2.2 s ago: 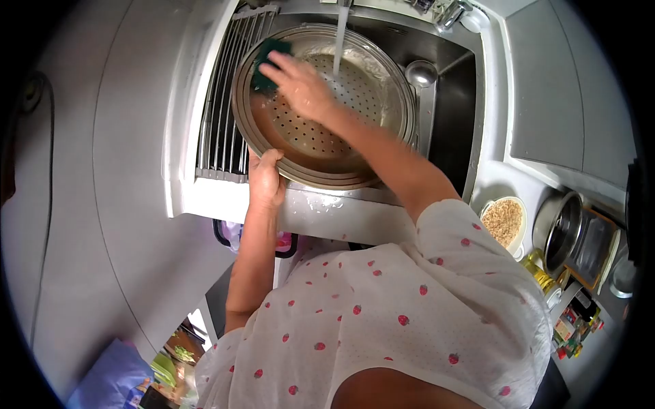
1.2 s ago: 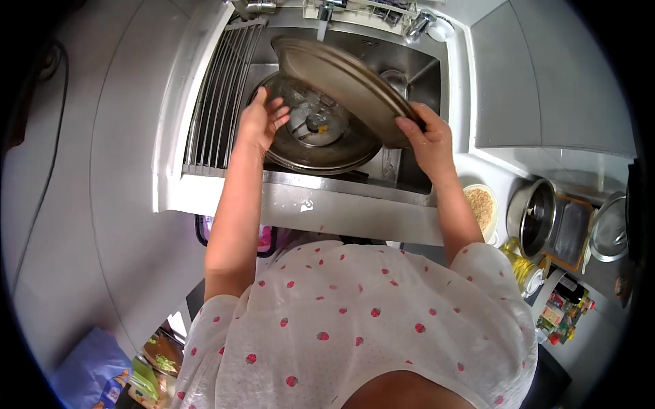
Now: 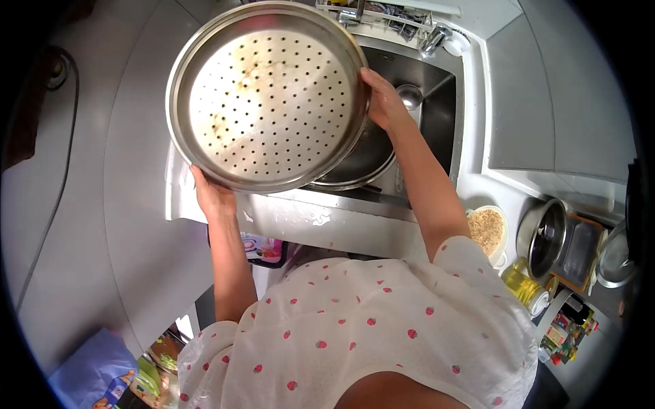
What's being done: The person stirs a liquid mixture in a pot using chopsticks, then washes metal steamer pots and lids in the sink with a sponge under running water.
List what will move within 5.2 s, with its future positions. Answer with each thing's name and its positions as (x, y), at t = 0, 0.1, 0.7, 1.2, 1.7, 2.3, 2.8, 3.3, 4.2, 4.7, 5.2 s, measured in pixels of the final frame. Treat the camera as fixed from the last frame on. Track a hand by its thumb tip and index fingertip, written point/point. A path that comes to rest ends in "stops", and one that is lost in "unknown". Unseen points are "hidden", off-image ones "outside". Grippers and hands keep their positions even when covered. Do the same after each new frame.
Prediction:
perforated steel steamer tray: (268, 99) (258, 103) (290, 114) (302, 112) (296, 113) (309, 110) (308, 121) (286, 107) (239, 121) (231, 121) (238, 120)
green scouring sponge: hidden hidden (368, 80) (291, 98) (312, 62) (258, 90) (278, 49) (338, 130) (377, 117) (392, 164) (427, 134)
steel lid with glass center: (364, 160) (364, 160) (364, 160) (364, 160) (364, 160) (364, 160) (364, 160) (364, 160) (341, 136) (335, 135) (382, 142)
left hand: (190, 166)/(203, 152) (184, 175)/(198, 159) (221, 137)/(235, 128) (241, 124)/(256, 118) (238, 123)/(252, 119) (242, 117)/(259, 111) (242, 121)/(265, 114) (241, 120)/(259, 113) (169, 157)/(184, 144) (163, 158)/(178, 148) (185, 146)/(202, 136)
right hand: (366, 68)/(352, 68) (351, 65)/(337, 67) (363, 91)/(368, 82) (298, 108)/(302, 84) (304, 78)/(314, 58) (260, 109)/(255, 91) (280, 55)/(283, 47) (329, 140)/(339, 131) (396, 113)/(387, 116) (385, 144)/(392, 152) (424, 99)/(426, 111)

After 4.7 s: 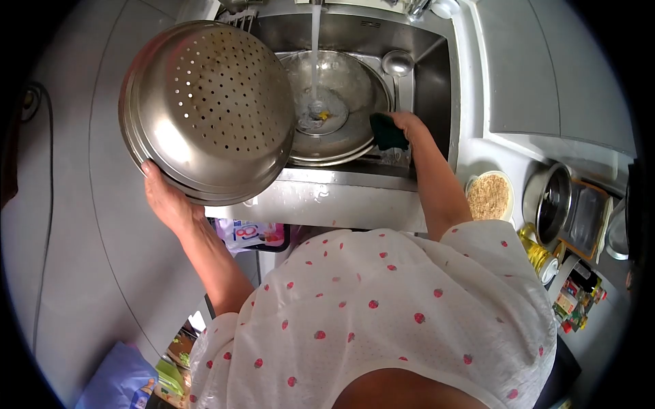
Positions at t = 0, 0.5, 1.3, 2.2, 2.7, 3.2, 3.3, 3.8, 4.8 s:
perforated steel steamer tray: (210, 110) (211, 118) (289, 100) hidden hidden hidden hidden hidden hidden
green scouring sponge: (388, 132) (423, 100) (499, 158) (439, 135) (355, 62) (332, 77) (323, 72) (299, 80) (240, 142)
steel lid with glass center: (325, 108) (376, 110) (425, 102) (331, 89) (288, 88) (285, 101) (285, 101) (284, 93) (287, 88)
left hand: (144, 163)/(159, 149) (164, 147)/(181, 132) (243, 99)/(246, 98) (266, 144)/(269, 135) (262, 148)/(263, 138) (266, 157)/(261, 142) (268, 157)/(262, 142) (268, 149)/(261, 130) (265, 156)/(263, 149)
right hand: (379, 112)/(387, 120) (417, 62)/(420, 75) (510, 117)/(505, 120) (443, 101)/(432, 103) (355, 48)/(368, 53) (339, 86)/(335, 67) (333, 84)/(324, 69) (324, 82)/(310, 74) (250, 128)/(241, 122)

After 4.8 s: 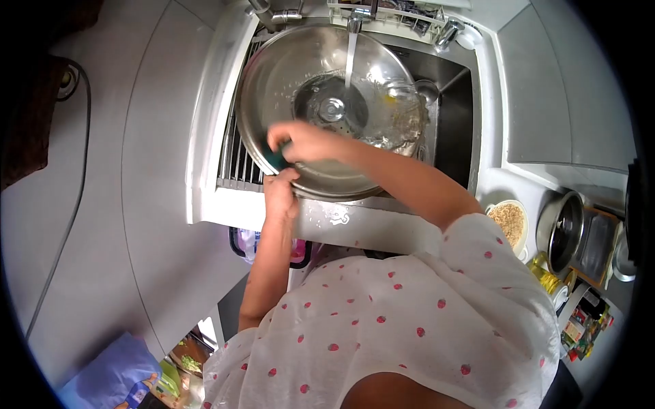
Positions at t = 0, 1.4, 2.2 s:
green scouring sponge: (276, 156) (455, 150) (459, 153)
steel lid with glass center: (331, 109) (367, 161) (400, 122)
left hand: (299, 172)/(297, 166) (293, 158)/(287, 146) (325, 114)/(326, 118)
right hand: (286, 144)/(279, 137) (448, 161)/(448, 149) (457, 164)/(462, 134)

